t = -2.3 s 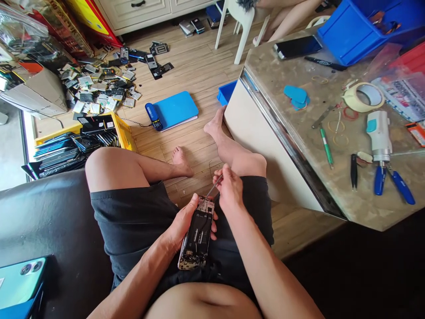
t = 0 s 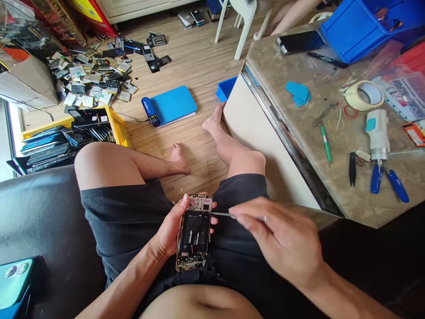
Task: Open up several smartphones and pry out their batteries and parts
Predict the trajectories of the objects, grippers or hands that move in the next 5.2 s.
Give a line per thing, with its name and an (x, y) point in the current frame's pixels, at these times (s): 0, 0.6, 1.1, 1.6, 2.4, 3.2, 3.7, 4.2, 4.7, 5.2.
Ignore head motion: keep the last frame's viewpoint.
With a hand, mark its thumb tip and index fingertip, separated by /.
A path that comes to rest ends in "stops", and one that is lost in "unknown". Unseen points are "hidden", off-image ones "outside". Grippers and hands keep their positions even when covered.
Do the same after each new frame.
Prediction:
gold smartphone: (194, 232) (197, 237) (198, 235) (199, 235) (198, 242) (198, 233) (198, 243) stops
thin metal pry tool: (229, 215) (226, 191) (222, 194) (223, 199) (226, 204) (217, 200) (217, 205) hidden hidden hidden
black phone battery: (195, 234) (196, 243) (199, 241) (199, 242) (198, 248) (199, 235) (198, 249) (199, 253) (198, 253) (197, 250)
left hand: (189, 194)/(208, 195) (195, 201)/(211, 205) (199, 199)/(214, 202) (203, 201)/(213, 203) (202, 205)/(212, 207) (203, 195)/(210, 197) (206, 205)/(212, 207) stops
right hand: (238, 215)/(229, 219) (225, 173)/(225, 184) (225, 170)/(223, 185) (232, 173)/(227, 188) (232, 182)/(226, 195) (221, 167)/(216, 186) (223, 176)/(218, 195) (225, 181)/(220, 199) (223, 183)/(218, 202) (218, 188)/(215, 207)

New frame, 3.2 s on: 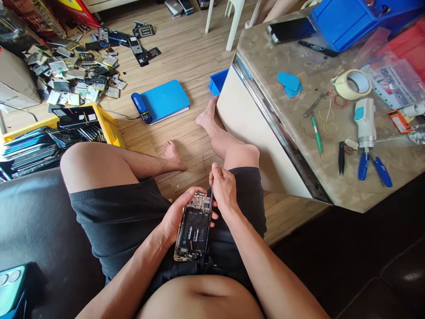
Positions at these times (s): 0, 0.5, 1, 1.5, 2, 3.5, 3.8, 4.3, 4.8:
gold smartphone: (194, 228) (194, 238) (195, 241) (195, 241) (193, 240) (194, 238) (193, 241) (192, 220) (193, 228)
black phone battery: (195, 230) (194, 243) (196, 247) (194, 247) (193, 245) (194, 245) (194, 247) (192, 224) (193, 234)
left hand: (197, 190)/(205, 192) (200, 200)/(207, 201) (202, 202)/(207, 204) (201, 203)/(206, 204) (201, 203)/(205, 204) (198, 201)/(202, 202) (198, 202)/(202, 203) (193, 186)/(200, 186) (205, 197)/(207, 199)
right hand: (214, 162)/(211, 181) (217, 170)/(213, 189) (219, 176)/(215, 194) (217, 178)/(213, 196) (213, 183)/(210, 202) (210, 187)/(211, 203) (209, 191)/(211, 207) (203, 171)/(202, 183) (212, 177)/(210, 193)

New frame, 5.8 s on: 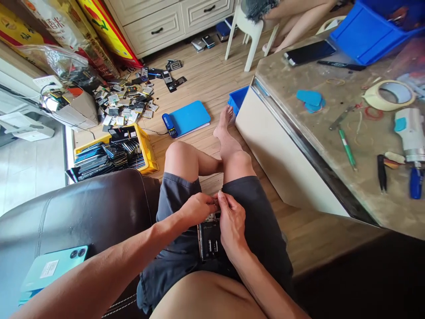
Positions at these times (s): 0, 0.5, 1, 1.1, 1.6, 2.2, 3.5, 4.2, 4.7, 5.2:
gold smartphone: (211, 236) (213, 235) (215, 234) (214, 234) (215, 234) (216, 234) (216, 211) (220, 225) (218, 226) (219, 216)
black phone battery: (211, 241) (213, 240) (215, 240) (214, 239) (216, 240) (215, 240) (217, 216) (221, 230) (218, 232) (220, 223)
right hand: (219, 192)/(211, 198) (224, 195)/(217, 197) (227, 194)/(220, 198) (227, 195)/(220, 199) (229, 195)/(221, 199) (230, 196)/(220, 199) (214, 173)/(208, 177) (227, 188)/(220, 188) (231, 195)/(224, 194) (236, 199)/(227, 196)

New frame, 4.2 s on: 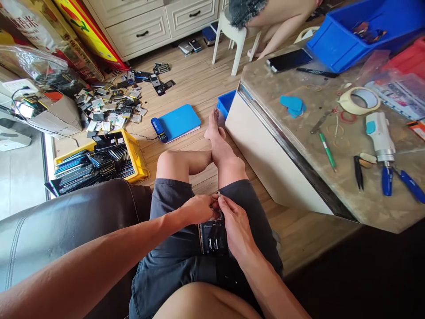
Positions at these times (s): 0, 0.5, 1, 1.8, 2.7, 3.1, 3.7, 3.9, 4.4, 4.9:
gold smartphone: (212, 233) (211, 234) (211, 225) (212, 206) (229, 190) (222, 185) (226, 180) (225, 183) (226, 185) (224, 182)
thin metal pry tool: hidden hidden hidden (256, 182) (281, 162) (250, 161) (249, 160) (251, 165) (259, 172) (255, 177)
black phone battery: (214, 238) (211, 241) (212, 232) (213, 212) hidden hidden (228, 185) (227, 188) (229, 191) (230, 228)
right hand: (217, 195)/(211, 195) (222, 203)/(215, 202) (227, 208)/(218, 204) (279, 154)/(270, 155) (327, 146)/(313, 152) (269, 159)/(257, 164) (258, 153)/(243, 166) (261, 159)/(245, 169) (268, 166)/(250, 175) (274, 160)/(259, 169)

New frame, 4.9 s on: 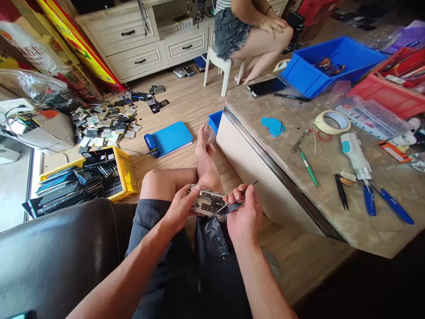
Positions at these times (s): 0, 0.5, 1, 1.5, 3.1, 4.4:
gold smartphone: (208, 203) (204, 217) (209, 217) (213, 216) (133, 203) (178, 209)
thin metal pry tool: (234, 200) (291, 201) (304, 179) (316, 159) stops
black phone battery: (216, 237) (216, 237) (216, 237) (216, 261) hidden hidden
left hand: (203, 187)/(201, 193) (199, 216)/(195, 212) (200, 217)/(197, 212) (202, 217)/(202, 215) (114, 196)/(124, 191) (155, 192)/(168, 182)
right hand: (252, 183)/(241, 190) (298, 168)/(287, 176) (313, 134)/(318, 133) (213, 250)/(221, 260) (134, 179)/(134, 201) (181, 223)/(192, 199)

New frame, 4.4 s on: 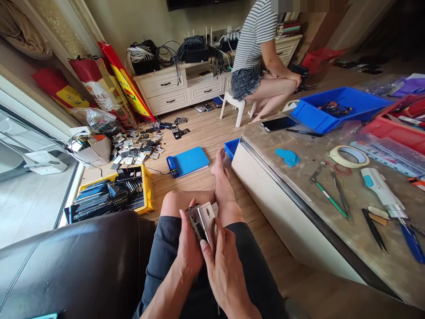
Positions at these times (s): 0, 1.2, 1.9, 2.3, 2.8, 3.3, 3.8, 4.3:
gold smartphone: (203, 227) (223, 241) (216, 257) (218, 227) (221, 229) (210, 253) (220, 279) (217, 257)
right hand: (206, 240)/(215, 219) (230, 243)/(231, 224) (221, 237)/(228, 260) (227, 234)/(227, 263) (229, 238)/(237, 269) (216, 281)/(225, 309) (220, 237)/(228, 261) (224, 253)/(237, 289)

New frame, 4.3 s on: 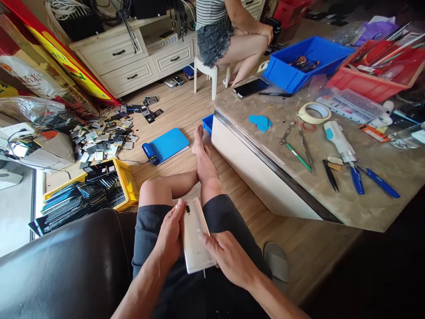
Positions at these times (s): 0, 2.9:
left hand: (188, 202)/(192, 212) outside

